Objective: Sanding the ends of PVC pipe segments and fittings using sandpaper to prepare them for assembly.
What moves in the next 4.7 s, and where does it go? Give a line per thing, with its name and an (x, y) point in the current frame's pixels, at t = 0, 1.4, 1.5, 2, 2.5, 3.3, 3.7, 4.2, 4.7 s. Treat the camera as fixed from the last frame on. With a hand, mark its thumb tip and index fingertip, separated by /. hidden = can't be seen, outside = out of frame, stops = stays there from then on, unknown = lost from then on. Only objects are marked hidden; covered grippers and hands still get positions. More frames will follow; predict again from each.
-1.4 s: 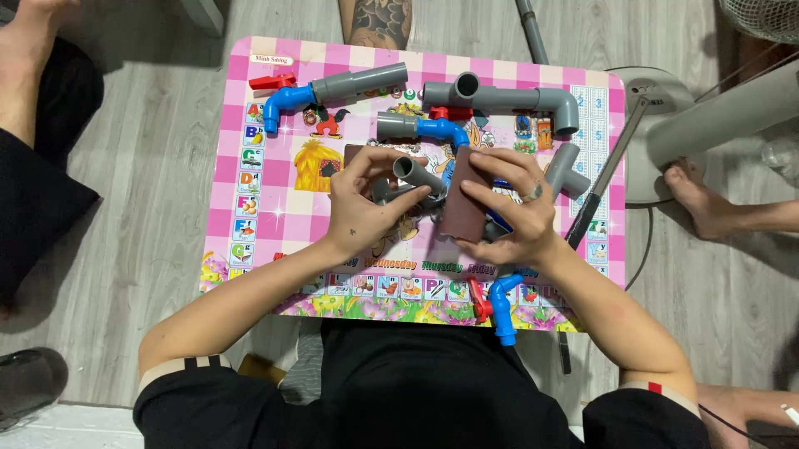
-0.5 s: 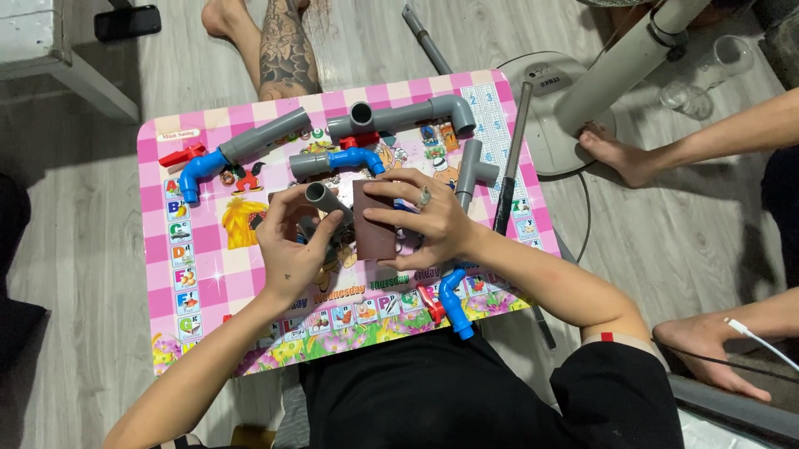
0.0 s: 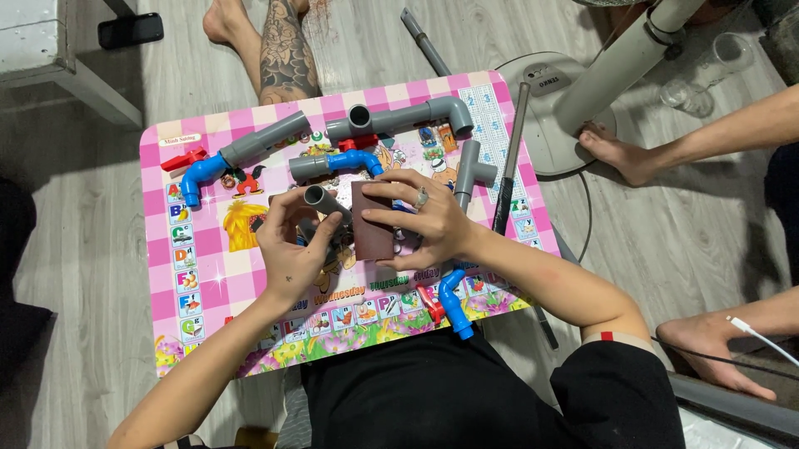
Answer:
gray PVC tee fitting: (328, 212) (343, 220) (343, 221) (342, 220) (334, 212) (345, 217) (346, 216) (344, 206) (352, 219)
large brown sandpaper piece: (372, 221) (357, 228) (362, 225) (363, 205) (366, 204) (369, 198) (362, 214) (360, 220) (380, 177)
left hand: (337, 212)/(316, 190) (335, 225)/(339, 193) (337, 225)/(342, 193) (335, 225)/(337, 194) (324, 217)/(330, 186) (342, 231)/(339, 193) (344, 228)/(340, 194) (342, 223)/(338, 189) (347, 233)/(349, 198)
right hand: (373, 257)/(361, 214) (369, 261)/(348, 228) (374, 255)/(351, 217) (366, 247)/(348, 203) (370, 243)/(359, 194) (364, 235)/(359, 196) (368, 245)/(351, 210) (370, 244)/(350, 216) (383, 223)/(370, 181)

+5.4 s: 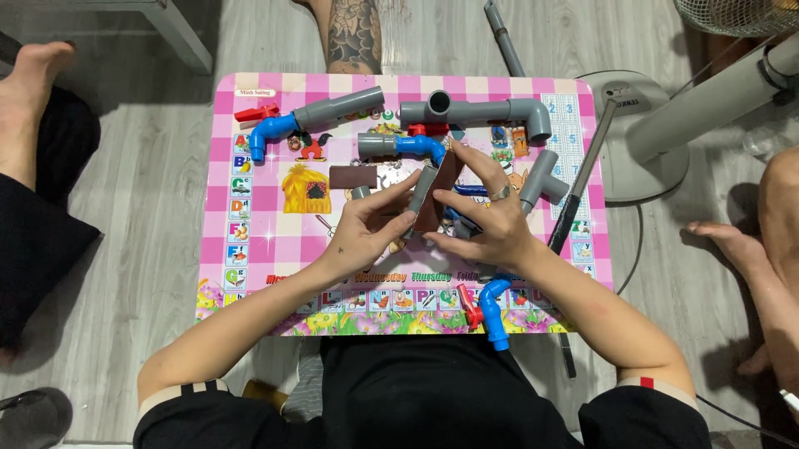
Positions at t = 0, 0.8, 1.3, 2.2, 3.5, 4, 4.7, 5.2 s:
gray PVC tee fitting: (419, 197) (420, 203) (420, 202) (418, 200) (415, 200) (414, 204) (418, 212) (407, 212)
large brown sandpaper piece: (437, 193) (439, 201) (435, 202) (432, 202) (438, 194) (431, 206) (431, 211) (419, 220)
right hand: (422, 226)/(430, 191) (425, 229)/(433, 192) (425, 230)/(430, 197) (423, 232)/(427, 195) (432, 229)/(428, 186) (424, 239)/(420, 199) (422, 245)/(421, 209) (413, 250)/(410, 217)

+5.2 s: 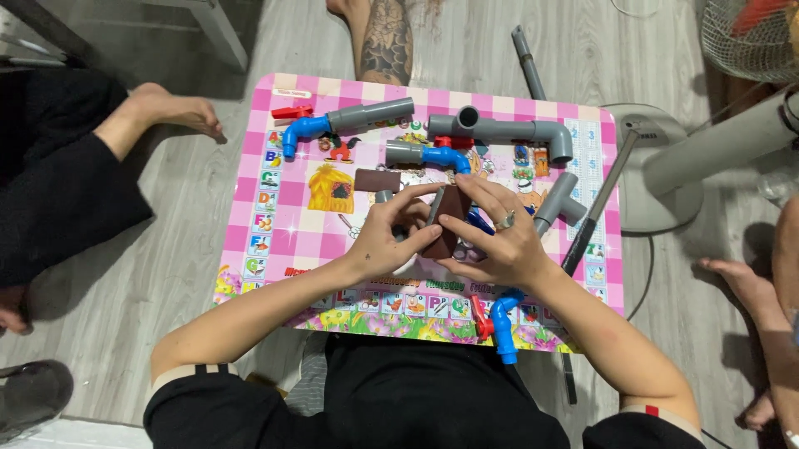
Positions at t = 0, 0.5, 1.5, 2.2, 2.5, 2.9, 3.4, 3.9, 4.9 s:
gray PVC tee fitting: (434, 212) (420, 228) (424, 222) (413, 228) (414, 223) (417, 221) (418, 222) (419, 222) (419, 230)
large brown sandpaper piece: (447, 221) (450, 227) (450, 225) (439, 234) (442, 232) (436, 237) (436, 239) (440, 237) (442, 235)
left hand: (437, 229)/(441, 185) (439, 233)/(449, 205) (435, 229)/(448, 195) (436, 230)/(445, 204) (436, 232)/(440, 204) (431, 226)/(447, 188) (434, 226)/(448, 195) (441, 230)/(443, 202) (438, 231)/(455, 191)

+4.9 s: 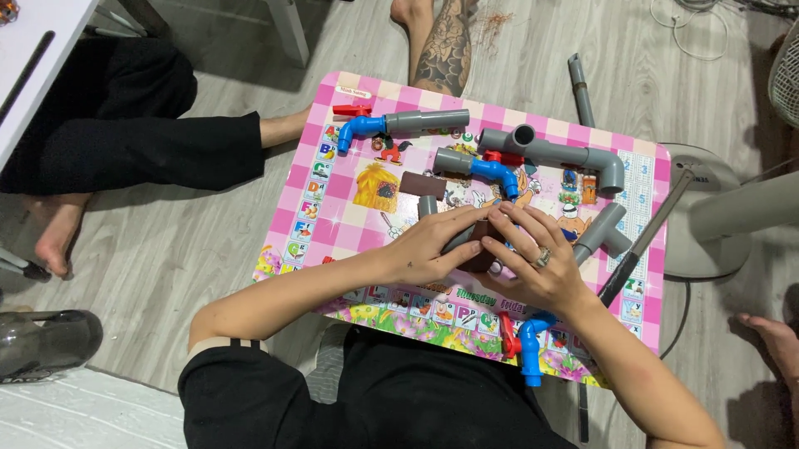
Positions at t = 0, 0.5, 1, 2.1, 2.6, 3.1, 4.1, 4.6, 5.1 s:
left hand: (479, 241)/(500, 205) (480, 244)/(500, 218) (483, 240)/(496, 206) (483, 260)/(494, 210) (467, 249)/(483, 218) (478, 254)/(489, 205) (481, 257)/(493, 213) (473, 243)/(493, 215) (483, 250)/(472, 213)

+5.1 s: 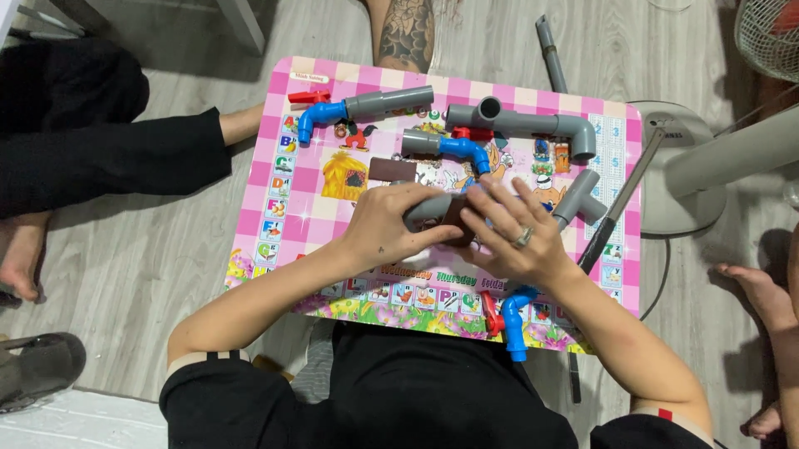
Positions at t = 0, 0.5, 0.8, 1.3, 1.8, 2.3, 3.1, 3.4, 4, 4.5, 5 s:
large brown sandpaper piece: (458, 220) (454, 221) (443, 228) (460, 215) (447, 228) (442, 233) (451, 221) (457, 213) (446, 223) (440, 235) (459, 220)
left hand: (457, 233)/(444, 195) (453, 232)/(459, 175) (447, 229)/(455, 209) (453, 232)/(447, 184) (431, 201)/(460, 176) (447, 227)/(456, 198) (456, 230)/(430, 207) (428, 212)/(452, 173) (442, 234)/(459, 177) (443, 226)/(455, 204) (459, 222)/(431, 195)
right hand: (456, 235)/(457, 209) (450, 241)/(453, 213) (446, 235)/(443, 220) (452, 234)/(465, 201) (446, 243)/(449, 218) (446, 243)/(448, 226) (448, 239)/(458, 213) (455, 230)/(470, 201) (450, 240)/(448, 223) (449, 244)/(450, 232) (455, 236)/(470, 216)

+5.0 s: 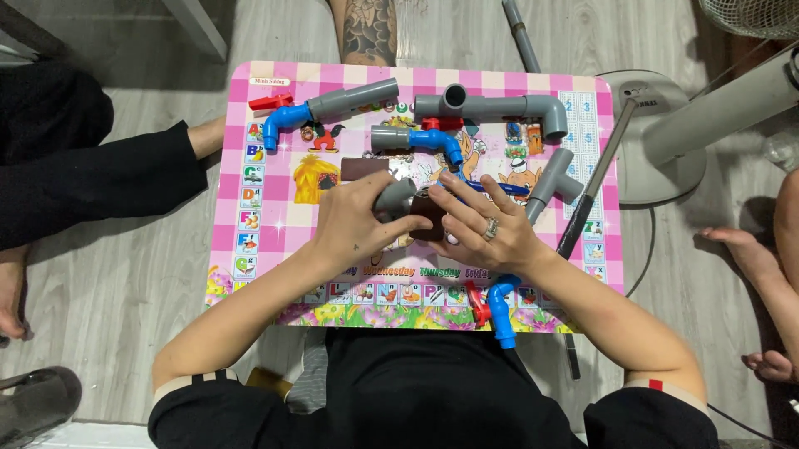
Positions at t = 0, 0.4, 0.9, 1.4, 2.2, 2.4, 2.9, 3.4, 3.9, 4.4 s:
gray PVC tee fitting: (395, 196) (402, 216) (394, 225) (394, 198) (403, 213) (408, 215) (417, 208) (433, 214) (439, 239) (437, 206)
large brown sandpaper piece: (427, 218) (424, 228) (417, 232) (431, 210) (416, 229) (426, 217) (421, 229) (429, 237) (440, 252) (428, 230)
long gray PVC pipe: (521, 36) (521, 36) (521, 36) (521, 36) (521, 36) (521, 36) (521, 36) (517, 40) (683, 176) (572, 138)
left hand: (428, 220)/(399, 194) (429, 221)/(434, 191) (422, 224)/(428, 204) (408, 199)/(408, 176) (423, 220)/(420, 212) (427, 226)/(410, 212) (420, 215)/(430, 203) (434, 231)/(439, 212) (441, 257)/(456, 219) (433, 226)/(437, 185)
right hand: (427, 234)/(435, 214) (428, 235)/(428, 221) (422, 240)/(423, 224) (429, 234)/(448, 197) (431, 246)/(424, 220) (585, 189)/(606, 134) (607, 265)/(616, 252) (609, 242)/(623, 239) (674, 203)/(693, 227) (705, 237)/(711, 246)

